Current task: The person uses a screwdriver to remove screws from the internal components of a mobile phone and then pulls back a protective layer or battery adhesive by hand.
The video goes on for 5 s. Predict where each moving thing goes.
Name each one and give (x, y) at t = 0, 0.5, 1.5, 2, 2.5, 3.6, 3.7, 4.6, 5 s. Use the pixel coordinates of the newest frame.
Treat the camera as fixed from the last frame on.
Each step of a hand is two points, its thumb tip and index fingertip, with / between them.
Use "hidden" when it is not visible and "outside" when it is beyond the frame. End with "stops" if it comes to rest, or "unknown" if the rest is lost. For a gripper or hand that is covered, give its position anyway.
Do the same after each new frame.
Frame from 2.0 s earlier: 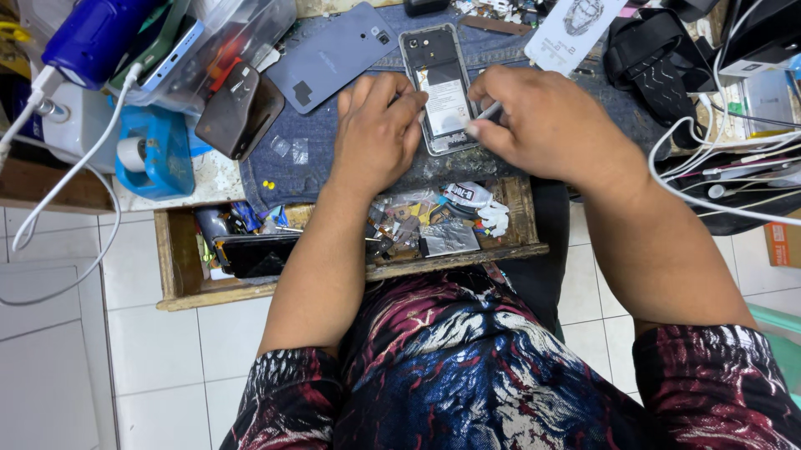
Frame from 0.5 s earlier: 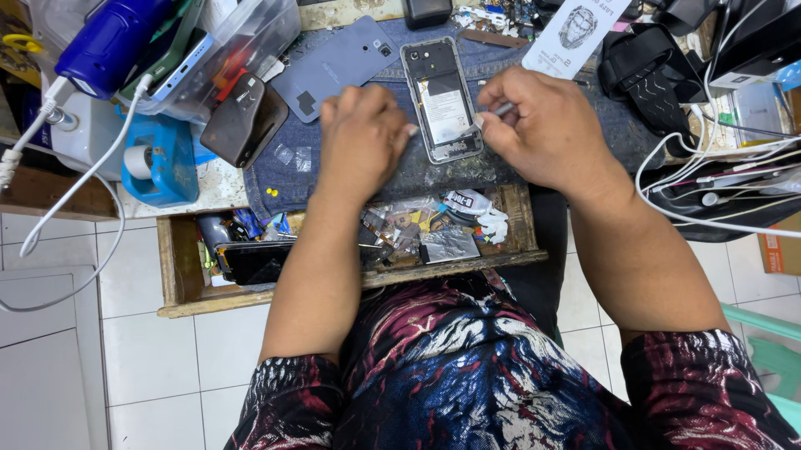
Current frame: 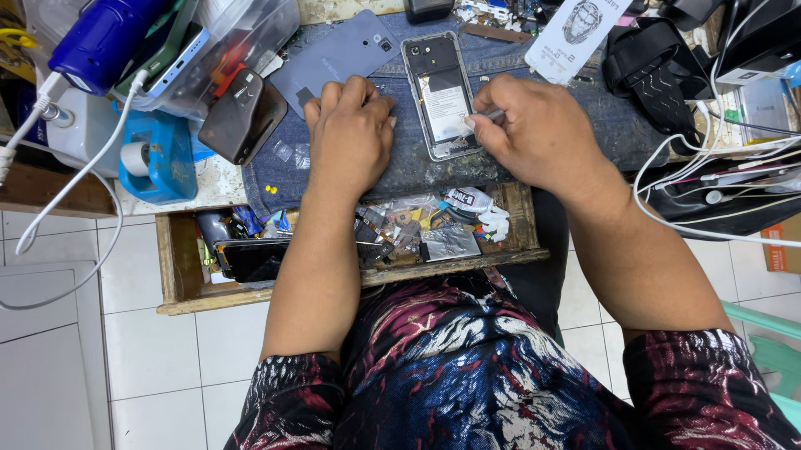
slim silver craft knife: (491, 116) (494, 112) (482, 114) (473, 117) (474, 117) (477, 107) (479, 105) (469, 123) (458, 127)
left hand: (391, 124)/(392, 107) (400, 117)/(395, 106) (401, 114)/(401, 103) (402, 115)/(400, 103) (414, 138)/(429, 121) (426, 140)/(420, 130) (405, 131)/(396, 124) (400, 141)/(407, 128) (429, 155)/(429, 139)
right hand: (470, 119)/(486, 106) (467, 110)/(484, 105) (458, 125)/(481, 107) (461, 127)/(463, 109) (458, 124)/(469, 106) (462, 115)/(470, 97) (463, 113)/(474, 94) (451, 128)/(463, 114) (430, 141)/(430, 129)

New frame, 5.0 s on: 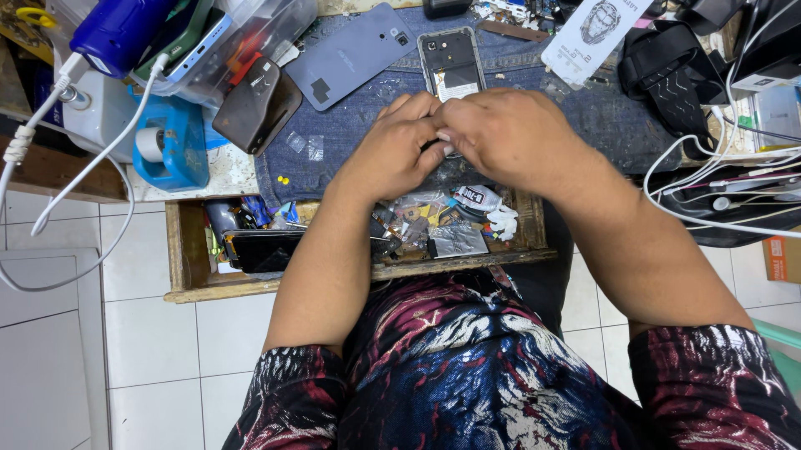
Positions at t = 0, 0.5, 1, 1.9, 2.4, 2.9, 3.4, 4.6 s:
slim silver craft knife: (479, 124) (465, 129) (468, 120) (479, 124) (484, 129) (488, 125) (485, 128) (465, 142)
left hand: (446, 152)/(447, 136) (422, 143)/(432, 126) (438, 167)/(440, 133) (439, 161)/(442, 140) (394, 119)/(397, 110) (391, 133)/(409, 111) (433, 170)/(452, 147) (437, 173)/(447, 153)
right hand: (450, 137)/(451, 125) (464, 136)/(444, 118) (453, 127)/(469, 106) (466, 130)/(471, 108) (467, 134)/(478, 117) (466, 128)/(480, 116) (464, 130)/(476, 118) (463, 150)/(451, 130)

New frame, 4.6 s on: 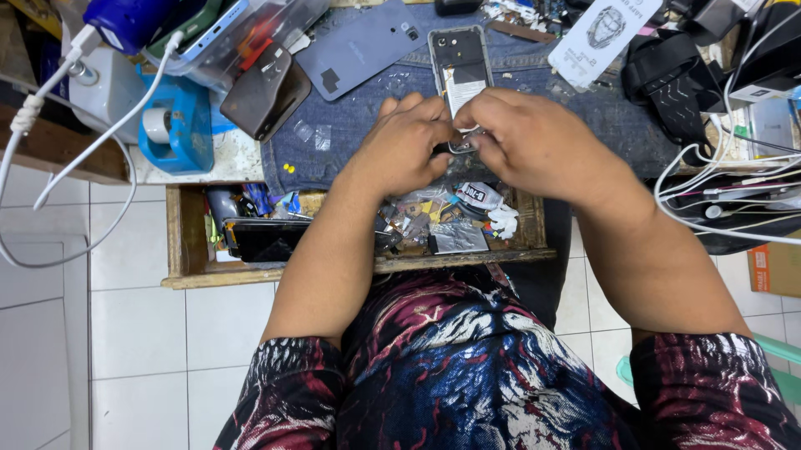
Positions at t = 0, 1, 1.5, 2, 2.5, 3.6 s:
slim silver craft knife: (476, 134) (473, 138) (495, 104) (505, 120) (565, 93) (548, 85)
left hand: (444, 166)/(455, 145) (454, 152)/(464, 136) (415, 109)/(414, 108) (415, 128)/(421, 124) (418, 116)/(412, 108) (400, 74)/(389, 71)
right hand: (473, 142)/(463, 121) (467, 154)/(483, 136) (485, 114)/(495, 105) (497, 129)/(508, 120) (569, 95)/(579, 96) (564, 101)/(568, 101)

